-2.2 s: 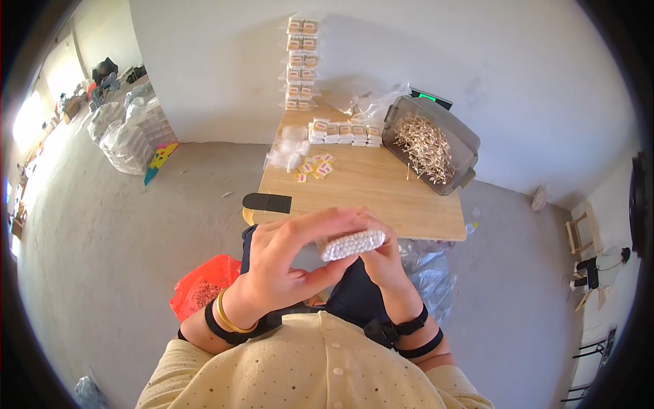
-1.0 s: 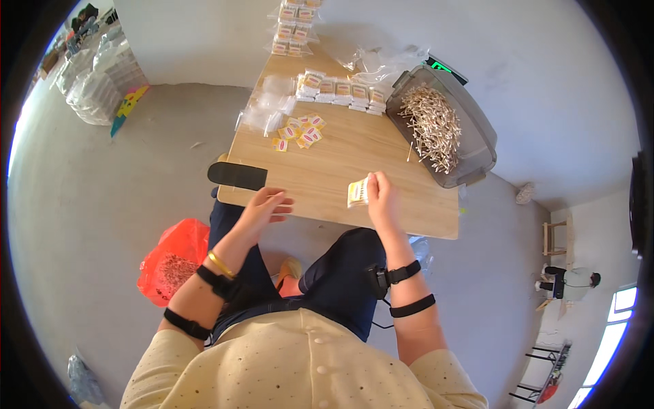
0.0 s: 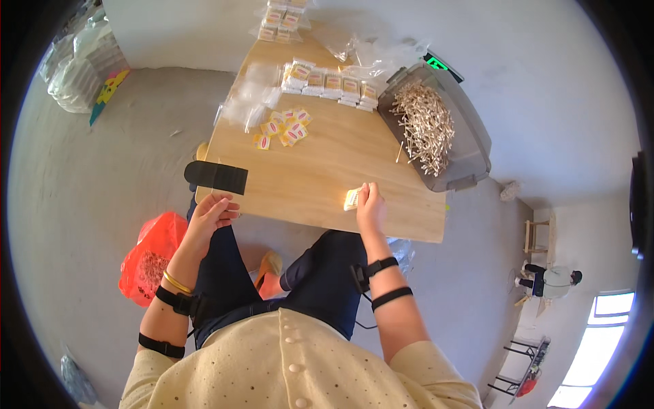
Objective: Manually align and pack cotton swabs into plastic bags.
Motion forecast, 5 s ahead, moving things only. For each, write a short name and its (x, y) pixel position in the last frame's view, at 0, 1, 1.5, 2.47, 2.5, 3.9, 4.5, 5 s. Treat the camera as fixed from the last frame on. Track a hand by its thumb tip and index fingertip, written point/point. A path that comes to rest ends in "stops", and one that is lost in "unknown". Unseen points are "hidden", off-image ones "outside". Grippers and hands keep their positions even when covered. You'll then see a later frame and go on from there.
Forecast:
filled pack of cotton swabs with yellow label: (354, 199) (304, 263) (342, 349) (344, 388) (343, 386) (314, 373) (308, 362) (322, 357)
left hand: (224, 198)/(232, 197) (314, 265)/(316, 251) (320, 347)/(331, 356) (317, 384)/(332, 402) (317, 382)/(331, 401) (300, 365)/(310, 387) (296, 362)/(297, 366) (302, 356)/(304, 357)
right hand: (366, 178)/(368, 186) (327, 274)/(341, 249) (342, 349)/(366, 342) (346, 380)/(353, 384) (344, 379)/(352, 383) (327, 370)/(340, 366) (329, 361)/(338, 359) (326, 358)/(332, 354)

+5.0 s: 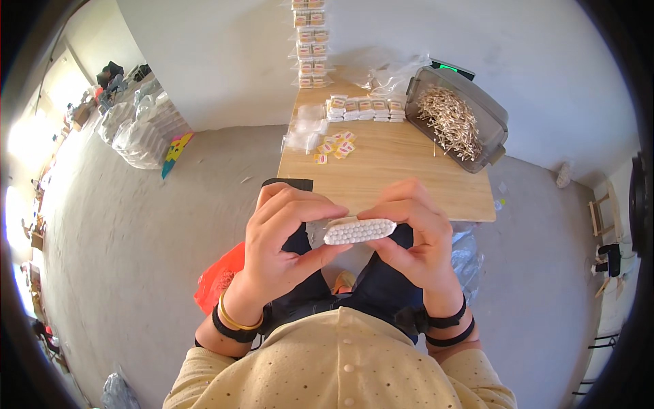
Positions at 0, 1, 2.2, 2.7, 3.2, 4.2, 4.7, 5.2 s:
filled pack of cotton swabs with yellow label: (359, 230) (361, 242) (345, 185) (370, 114) (348, 100) stops
small empty clear plastic bag: hidden hidden hidden hidden hidden hidden (314, 124) (314, 170)
left hand: (345, 240)/(340, 215) (346, 248)/(343, 228) (339, 193)/(333, 185) (329, 194)/(330, 194) (333, 197)/(334, 196) (337, 195)/(338, 195) (339, 194)/(340, 195) (303, 176)/(312, 175)
right hand: (365, 241)/(364, 218) (366, 248)/(358, 224) (355, 182)/(351, 184) (366, 123)/(373, 125) (347, 104)/(352, 99) (320, 126)/(320, 124) (317, 130)/(316, 119) (326, 189)/(325, 178)

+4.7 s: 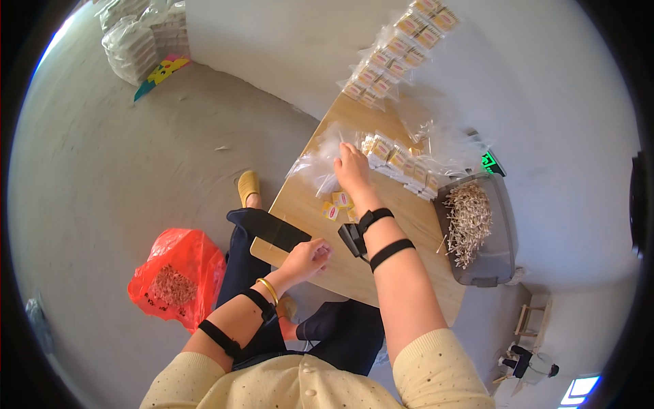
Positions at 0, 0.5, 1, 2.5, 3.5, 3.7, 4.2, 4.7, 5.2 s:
small empty clear plastic bag: (335, 149) (327, 249) (321, 287) (274, 292) (257, 220) (264, 228) (257, 222) stops
left hand: (329, 254)/(328, 254) (307, 240)/(314, 235) (309, 285)/(301, 276) (277, 302)/(280, 268) (254, 236)/(269, 208) (275, 243)/(288, 215) (336, 245)/(335, 212) (360, 252)/(370, 233) (358, 256)/(367, 239)
right hand: (336, 159)/(340, 143) (331, 277)/(335, 263) (332, 282)/(337, 282) (290, 288)/(292, 293) (326, 284)/(320, 288) (324, 285)/(318, 289) (357, 288)/(350, 290) (421, 268)/(421, 270) (434, 230)/(453, 232)

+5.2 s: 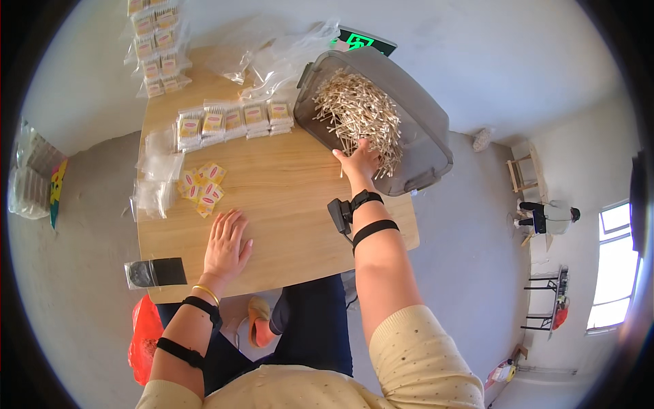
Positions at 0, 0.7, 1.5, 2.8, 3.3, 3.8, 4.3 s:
handful of wooden cotton swabs: (360, 149) (323, 177) (274, 227) (270, 219) (265, 229) stops
left hand: (249, 241)/(245, 220) (250, 241)/(245, 219) (266, 245)/(252, 220) (233, 232)/(232, 227) (236, 264)/(237, 261) (233, 255)/(236, 248) (248, 277)/(240, 249)
right hand: (336, 154)/(363, 142) (317, 187)/(319, 183) (284, 248)/(289, 235) (289, 246)/(291, 243) (259, 258)/(261, 255) (263, 261)/(264, 257) (267, 232)/(274, 228)

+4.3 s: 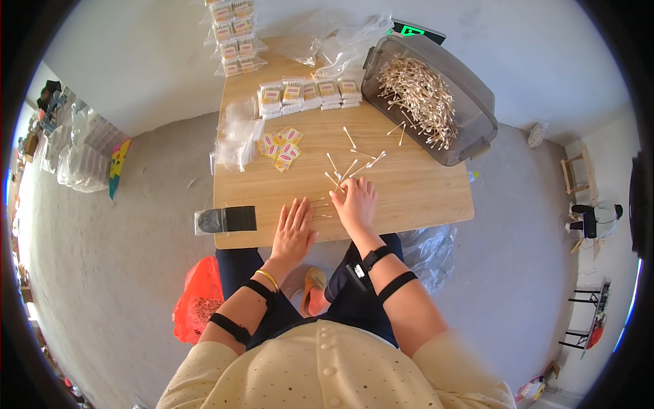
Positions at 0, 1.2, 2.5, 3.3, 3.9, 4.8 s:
handful of wooden cotton swabs: (334, 191) (326, 201) (319, 205) stops
left hand: (315, 233)/(311, 204) (321, 234)/(317, 206) (325, 228)/(315, 191) (326, 228)/(318, 191) stops
right hand: (337, 193)/(344, 189) (328, 188)/(330, 188) (344, 160)/(347, 150) (363, 167)/(363, 164) (336, 179)/(337, 177) (336, 182)/(336, 167)

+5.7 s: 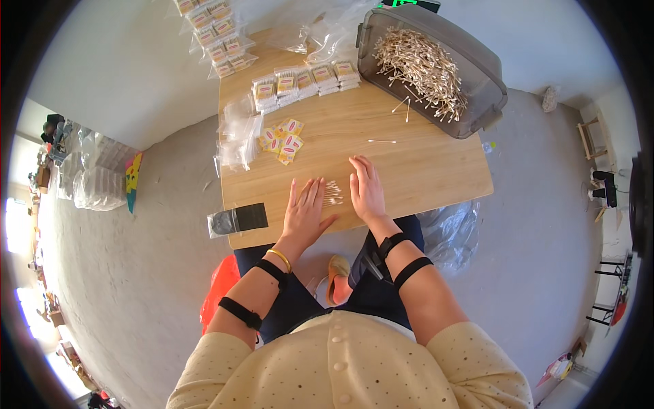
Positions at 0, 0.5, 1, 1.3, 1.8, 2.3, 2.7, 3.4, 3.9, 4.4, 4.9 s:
left hand: (339, 215)/(321, 179) (319, 217)/(294, 183) unknown
right hand: (354, 175)/(353, 159) (329, 201)/(330, 175) (328, 203)/(334, 173) (326, 210)/(333, 175) (321, 211)/(329, 176) (335, 215)/(347, 179) (338, 216)/(350, 180) (340, 217)/(350, 180) (348, 202)/(351, 182) (346, 198)/(348, 194) (346, 198)/(346, 194)

